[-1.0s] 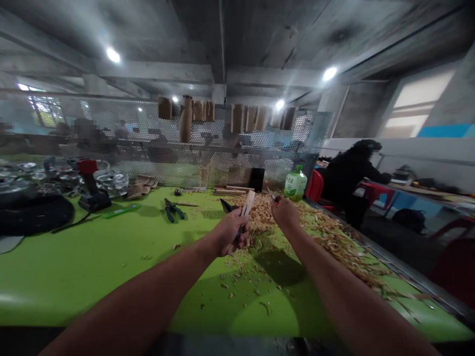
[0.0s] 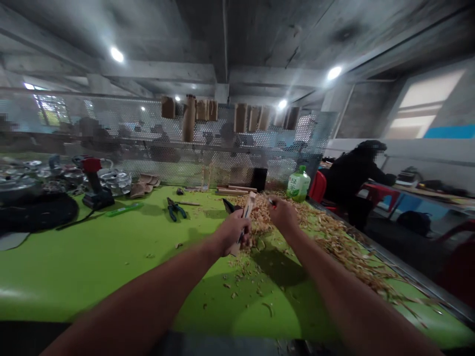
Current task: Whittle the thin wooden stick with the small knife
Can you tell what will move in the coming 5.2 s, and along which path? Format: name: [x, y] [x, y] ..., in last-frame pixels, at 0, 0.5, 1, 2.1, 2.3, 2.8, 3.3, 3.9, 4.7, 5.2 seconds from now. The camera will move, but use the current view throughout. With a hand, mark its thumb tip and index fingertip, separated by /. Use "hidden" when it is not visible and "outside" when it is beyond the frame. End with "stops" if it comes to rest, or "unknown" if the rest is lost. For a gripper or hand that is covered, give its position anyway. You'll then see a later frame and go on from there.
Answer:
thin wooden stick: [244, 222] [241, 217] [262, 233] [266, 235] [243, 219] [243, 219] [243, 221] [231, 207] [227, 199] [256, 204]
small knife: [272, 204] [250, 212] [285, 203] [287, 203] [274, 201] [255, 210] [258, 207] [262, 202] [265, 209] [284, 206]
left hand: [254, 225]/[251, 221] [250, 222]/[248, 216] [270, 238]/[272, 226] [273, 237]/[274, 228] [254, 225]/[252, 217] [252, 223]/[250, 218] [254, 226]/[252, 217] [236, 199]/[235, 203] [238, 196]/[233, 201] [234, 198]/[250, 207]
right hand: [270, 204]/[268, 201] [253, 213]/[250, 212] [285, 205]/[283, 203] [284, 205]/[281, 206] [271, 203]/[269, 201] [256, 209]/[254, 209] [259, 206]/[255, 203] [254, 202]/[253, 209] [253, 204]/[254, 211] [278, 193]/[279, 200]

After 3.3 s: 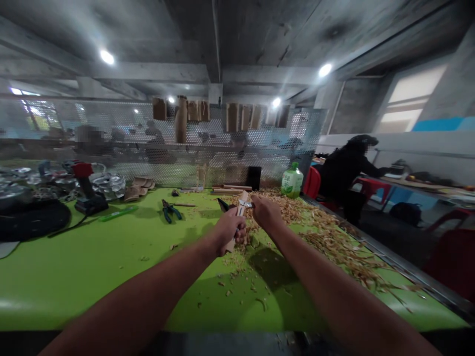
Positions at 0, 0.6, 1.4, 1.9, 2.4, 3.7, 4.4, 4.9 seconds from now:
thin wooden stick: [237, 220] [225, 206] [221, 198] [250, 202] [243, 206] [234, 203] [238, 204] [239, 205]
small knife: [253, 205] [257, 200] [259, 206] [278, 203] [263, 202] [256, 205] [246, 211] [247, 210]
left hand: [248, 224]/[246, 216] [230, 198]/[229, 202] [231, 196]/[227, 200] [227, 197]/[244, 206] [247, 222]/[243, 217] [244, 217]/[238, 212] [245, 218]/[241, 214] [246, 219]/[244, 214]
right hand: [253, 204]/[250, 202] [249, 200]/[248, 207] [247, 202]/[249, 209] [272, 190]/[273, 197] [255, 198]/[256, 205] [258, 207]/[256, 208] [249, 212]/[248, 216] [249, 210]/[248, 212]

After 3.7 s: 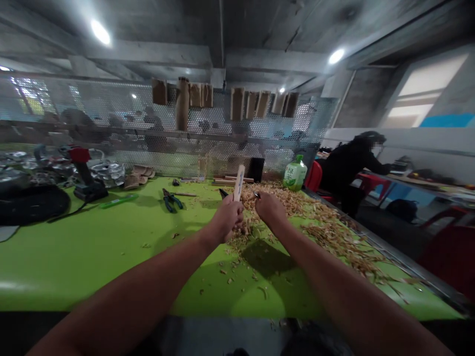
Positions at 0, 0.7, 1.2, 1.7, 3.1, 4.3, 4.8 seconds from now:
thin wooden stick: [237, 194] [241, 196] [242, 196] [246, 197] [240, 199] [249, 210] [246, 205]
small knife: [258, 197] [248, 202] [249, 202] [274, 195] [248, 203] [265, 191] [268, 197]
left hand: [247, 209]/[240, 203] [248, 210]/[243, 205] [249, 211]/[246, 205] [254, 215]/[252, 210] [248, 212]/[245, 204] [260, 219]/[260, 211] [252, 218]/[251, 213]
right hand: [260, 200]/[258, 200] [251, 204]/[250, 208] [251, 202]/[250, 204] [264, 187]/[260, 189] [250, 203]/[248, 205] [268, 195]/[264, 196] [263, 184]/[256, 192]

